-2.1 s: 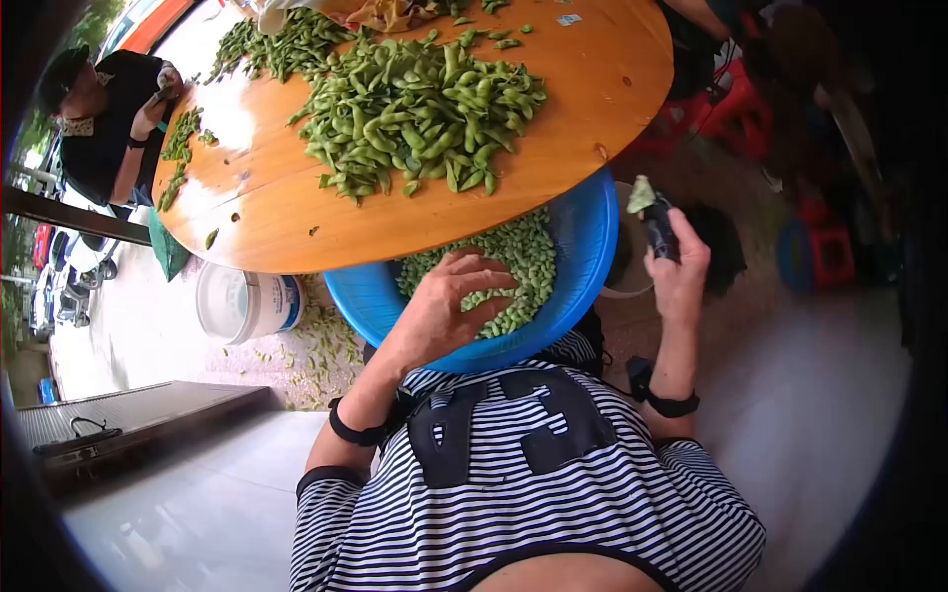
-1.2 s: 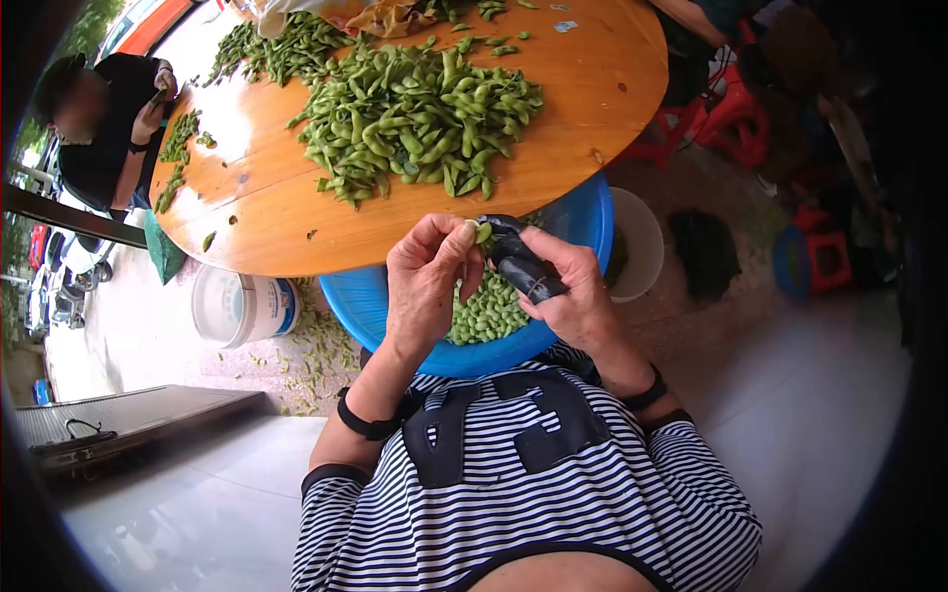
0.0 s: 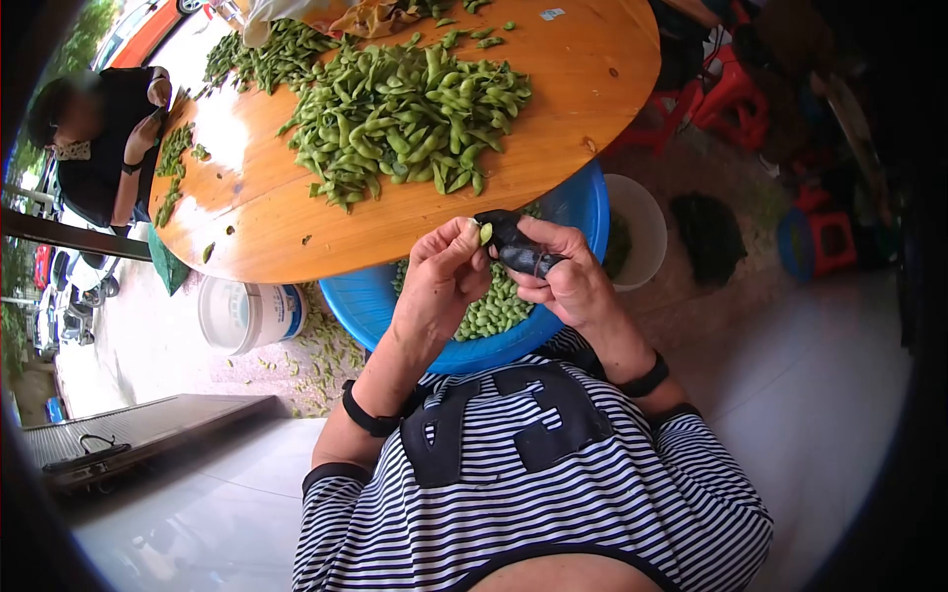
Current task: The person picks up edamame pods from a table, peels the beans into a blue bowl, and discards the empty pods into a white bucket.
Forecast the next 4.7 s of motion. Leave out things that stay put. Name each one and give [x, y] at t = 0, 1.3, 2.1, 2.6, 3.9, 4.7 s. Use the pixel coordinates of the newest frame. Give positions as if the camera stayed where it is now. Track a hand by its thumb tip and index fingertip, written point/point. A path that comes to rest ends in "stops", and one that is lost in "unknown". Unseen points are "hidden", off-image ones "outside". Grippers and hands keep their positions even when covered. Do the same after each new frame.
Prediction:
green edamame pod: [484, 234] [544, 221] hidden hidden hidden hidden
green edamame pod: hidden hidden hidden [499, 213] hidden [504, 261]
left hand: [467, 219]/[476, 243] [484, 266]/[497, 246] [437, 164]/[424, 163] [491, 234]/[490, 227] [516, 281]/[511, 274] [514, 274]/[522, 286]
right hand: [530, 265]/[503, 249] [566, 252]/[561, 229] [556, 245]/[529, 209] [547, 271]/[513, 253] [523, 263]/[519, 232] [529, 265]/[511, 254]

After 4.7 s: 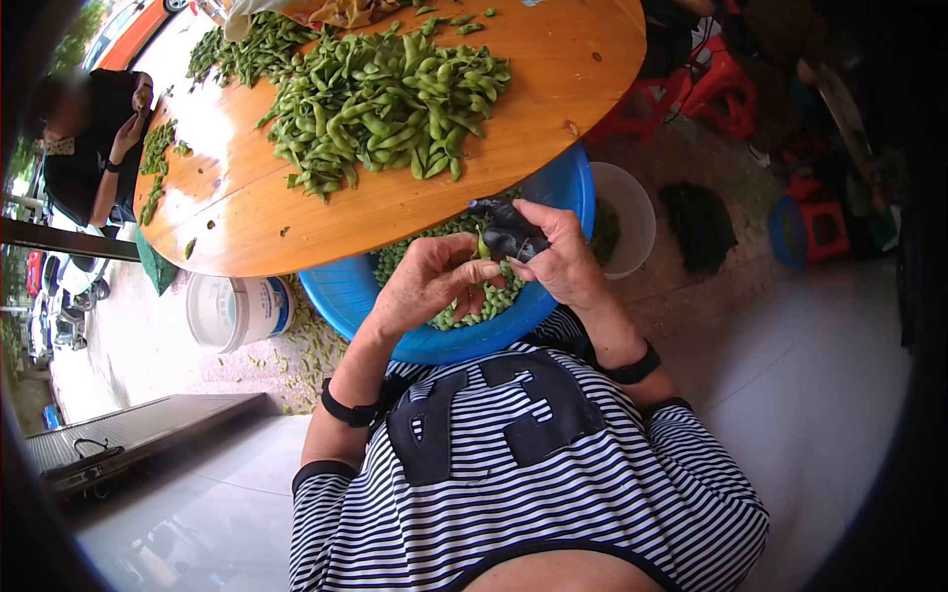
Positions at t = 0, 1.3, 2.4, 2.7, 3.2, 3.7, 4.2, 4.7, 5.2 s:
green edamame pod: [483, 247] hidden [493, 240] [498, 233] [502, 222] [499, 225] [504, 213] [504, 224] [545, 232]
left hand: [493, 260]/[503, 273] [491, 270]/[482, 269] [486, 261]/[504, 258] [484, 240]/[495, 243] [488, 246]/[481, 251] [494, 246]/[490, 258] [489, 230]/[496, 247] [468, 226]/[486, 225] [471, 237]/[485, 238]
right hand: [509, 251]/[491, 240] [504, 252]/[484, 228] [523, 235]/[495, 196] [525, 227]/[505, 192] [501, 241]/[496, 197] [512, 241]/[494, 203] [526, 238]/[498, 197] [511, 239]/[509, 208] [554, 245]/[554, 213]

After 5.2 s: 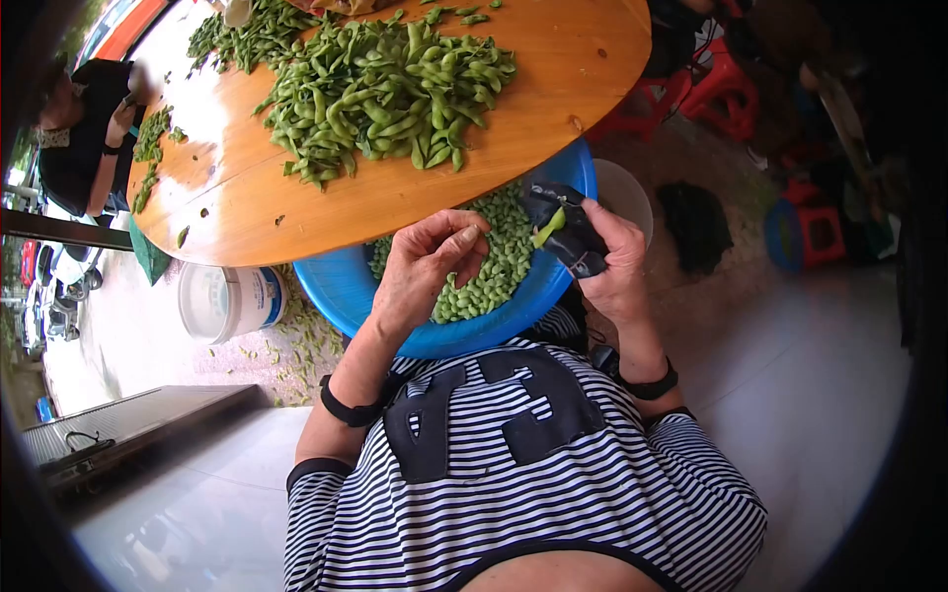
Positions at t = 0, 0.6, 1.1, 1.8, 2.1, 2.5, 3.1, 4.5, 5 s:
left hand: [472, 229]/[487, 231] [483, 231]/[498, 231] [498, 243]/[499, 240] [489, 247]/[491, 244] [483, 217]/[480, 212] [504, 214]/[495, 204] [594, 234]/[607, 177] [467, 223]/[459, 210] [472, 237]/[458, 215]
right hand: [557, 240]/[558, 207] [649, 199]/[657, 175] [522, 245]/[519, 217] [578, 218]/[579, 197] [675, 208]/[684, 185] [654, 211]/[662, 189] [702, 201]/[709, 175] [532, 253]/[493, 240] [529, 252]/[500, 240]

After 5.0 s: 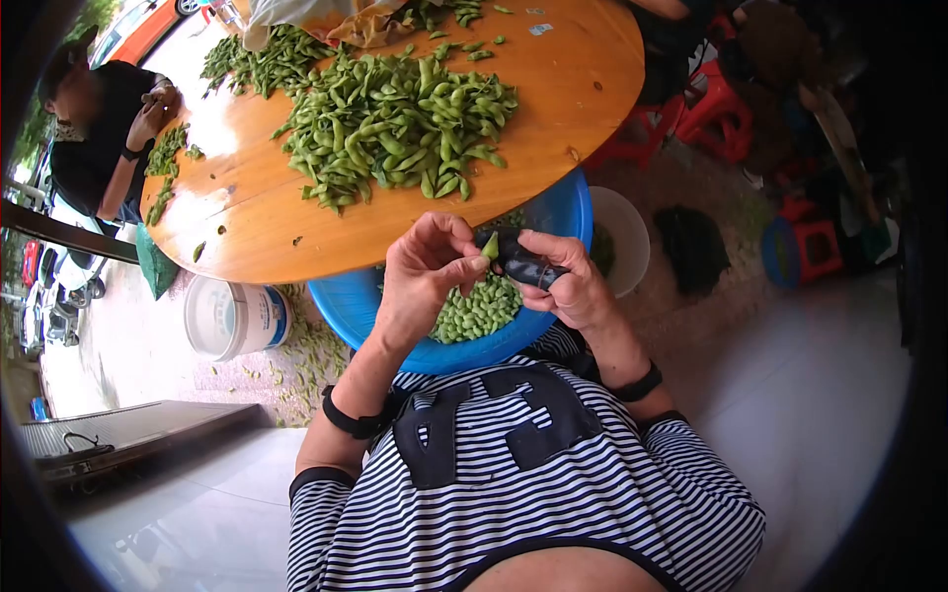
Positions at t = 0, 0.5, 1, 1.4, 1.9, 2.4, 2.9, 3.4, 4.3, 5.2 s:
green edamame pod: [490, 247] [488, 248] [582, 215] [640, 195] hidden hidden hidden hidden hidden hidden
green edamame pod: [464, 188] [464, 188] [464, 188] [464, 188] [466, 202] [493, 233] [483, 247] hidden hidden hidden
green edamame pod: [427, 185] [427, 185] [427, 185] [427, 185] [427, 185] [427, 185] [427, 185] [427, 185] hidden [494, 245]
left hand: [480, 259]/[467, 239] [494, 258]/[484, 233] [487, 255]/[501, 223] [462, 214]/[459, 206] [457, 220]/[455, 214] [483, 243]/[478, 239] [473, 254]/[473, 226] [468, 300]/[481, 262] [449, 189]/[447, 181] [491, 259]/[494, 259]
right hand: [531, 273]/[504, 262] [525, 284]/[507, 257] [505, 302]/[493, 260] [646, 233]/[650, 199] [551, 247]/[526, 208] [528, 260]/[505, 248] [522, 276]/[503, 249] [551, 264]/[546, 235] [639, 220]/[642, 199] [542, 279]/[506, 250]

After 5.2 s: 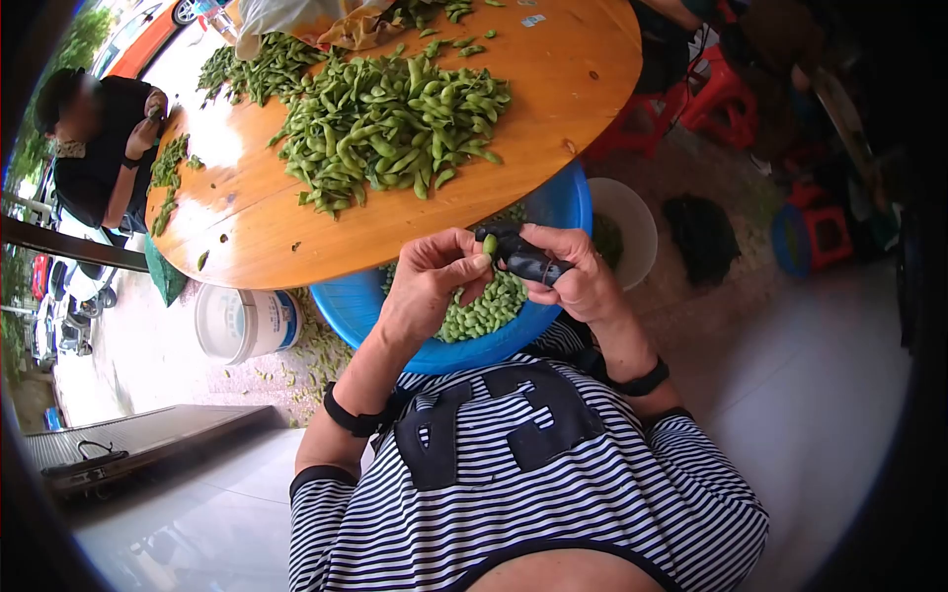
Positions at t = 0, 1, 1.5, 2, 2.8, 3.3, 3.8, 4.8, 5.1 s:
green edamame pod: [443, 178] [443, 178] [465, 204] [489, 233] hidden hidden hidden hidden hidden
green edamame pod: [490, 157] [490, 157] [490, 157] [490, 157] [494, 179] [496, 193] [494, 222] [483, 236] [481, 238]
left hand: [484, 259]/[487, 258] [486, 278]/[494, 274] [445, 182]/[443, 173] [481, 231]/[483, 244] [473, 153]/[482, 139] [486, 204]/[490, 206] [486, 234]/[488, 232] [476, 233]/[495, 240] [480, 250]/[496, 240]
right hand: [538, 278]/[500, 250] [530, 264]/[522, 232] [657, 204]/[663, 180] [530, 277]/[502, 251] [667, 219]/[671, 189] [540, 240]/[520, 196] [534, 263]/[510, 228] [526, 270]/[507, 238] [524, 281]/[509, 244]

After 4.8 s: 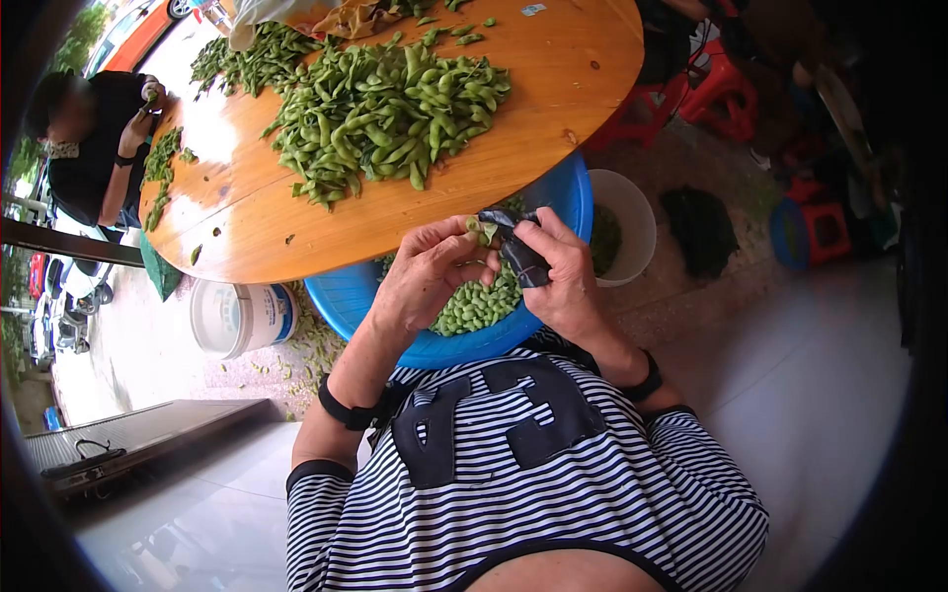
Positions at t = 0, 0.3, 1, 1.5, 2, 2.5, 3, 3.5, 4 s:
green edamame pod: [416, 176] [416, 176] [428, 183] [437, 187] [485, 218] hidden hidden hidden hidden
green edamame pod: hidden hidden hidden hidden [437, 198] [437, 198] [437, 198] [439, 192] [491, 218]
left hand: [474, 224]/[494, 232] [478, 242]/[495, 232] [425, 179]/[409, 171] [429, 204]/[423, 194] [475, 231]/[468, 222] [482, 268]/[479, 229] [499, 278]/[493, 228] [430, 202]/[432, 188] [483, 224]/[480, 231]
right hand: [526, 263]/[506, 230] [523, 274]/[508, 237] [659, 221]/[666, 188] [526, 253]/[492, 219] [538, 254]/[498, 242] [542, 271]/[526, 243] [517, 261]/[509, 234] [651, 209]/[651, 180] [531, 259]/[503, 245]

